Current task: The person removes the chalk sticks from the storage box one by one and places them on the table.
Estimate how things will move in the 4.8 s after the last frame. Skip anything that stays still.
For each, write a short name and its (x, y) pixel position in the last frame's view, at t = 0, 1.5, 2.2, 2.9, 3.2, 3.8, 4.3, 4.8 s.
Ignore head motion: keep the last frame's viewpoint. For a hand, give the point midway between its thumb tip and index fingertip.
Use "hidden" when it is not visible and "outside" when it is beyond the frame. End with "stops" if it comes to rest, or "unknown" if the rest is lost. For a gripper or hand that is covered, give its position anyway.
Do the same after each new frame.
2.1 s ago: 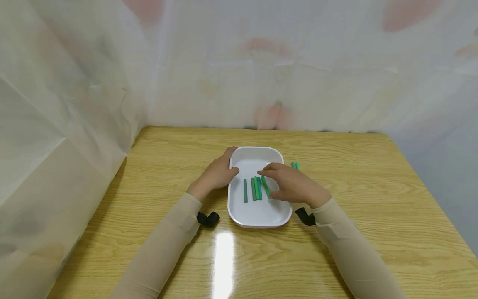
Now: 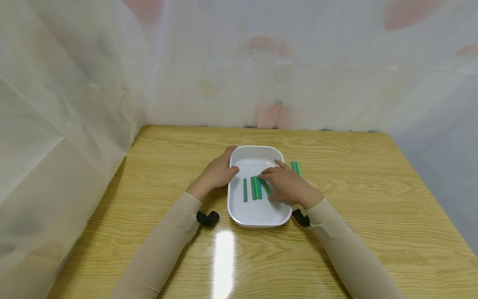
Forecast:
green chalk stick: (267, 187) (266, 185) (267, 181) (269, 177) (270, 175) (275, 171) (279, 168) (282, 166)
right hand: (263, 189) (263, 186) (264, 182) (266, 178) (268, 177) (274, 172) (277, 170) (281, 166)

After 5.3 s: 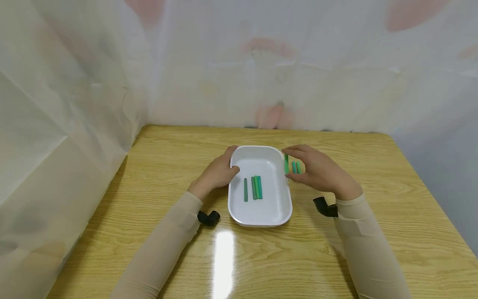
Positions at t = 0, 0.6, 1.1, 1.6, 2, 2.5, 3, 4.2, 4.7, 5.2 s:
green chalk stick: (287, 164) (291, 162) (294, 160) (298, 160) (299, 161) (300, 162) hidden (303, 167) (304, 169) (305, 171)
right hand: (285, 164) (290, 162) (293, 162) (297, 160) stops

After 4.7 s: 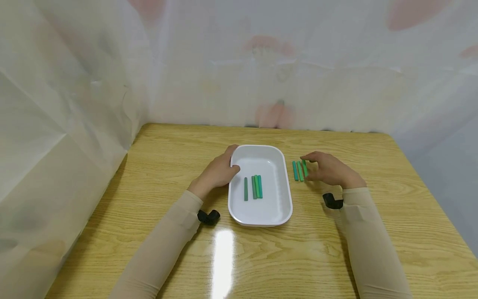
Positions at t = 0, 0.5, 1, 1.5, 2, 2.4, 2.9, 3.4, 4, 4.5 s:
right hand: (305, 168) (304, 170) (304, 171) (305, 170) (304, 170) (303, 168) (301, 166) (300, 164) (298, 162) (295, 162)

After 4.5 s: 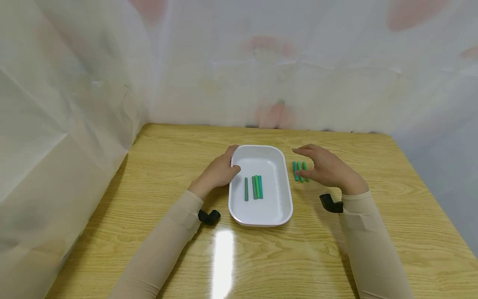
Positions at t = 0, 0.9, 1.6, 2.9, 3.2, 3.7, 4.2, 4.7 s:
right hand: (296, 162) (288, 164) (281, 169) (270, 176) (268, 178) (264, 181) (261, 185) (259, 187)

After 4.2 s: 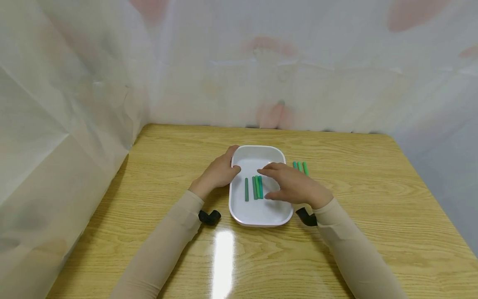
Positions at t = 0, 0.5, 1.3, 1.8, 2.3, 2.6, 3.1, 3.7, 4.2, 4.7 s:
teal chalk stick: (261, 187) (261, 187) (261, 187) (261, 188) (262, 188) (262, 188) (262, 188) (263, 184) (271, 177) (277, 171)
right hand: (262, 185) (259, 187) (258, 188) (258, 189) (258, 189) (258, 190) (258, 189) (259, 185) (267, 177) (274, 171)

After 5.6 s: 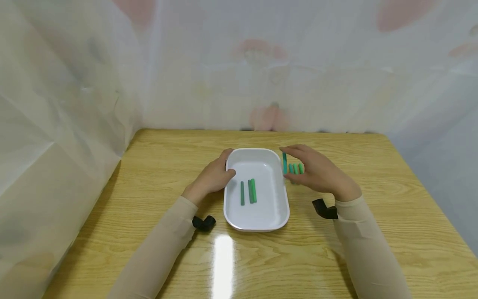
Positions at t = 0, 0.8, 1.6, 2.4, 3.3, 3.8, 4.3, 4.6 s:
teal chalk stick: (285, 163) (295, 160) (302, 161) (307, 165) (308, 170) stops
right hand: (283, 163) (293, 160) (300, 161) (305, 164) (306, 169) stops

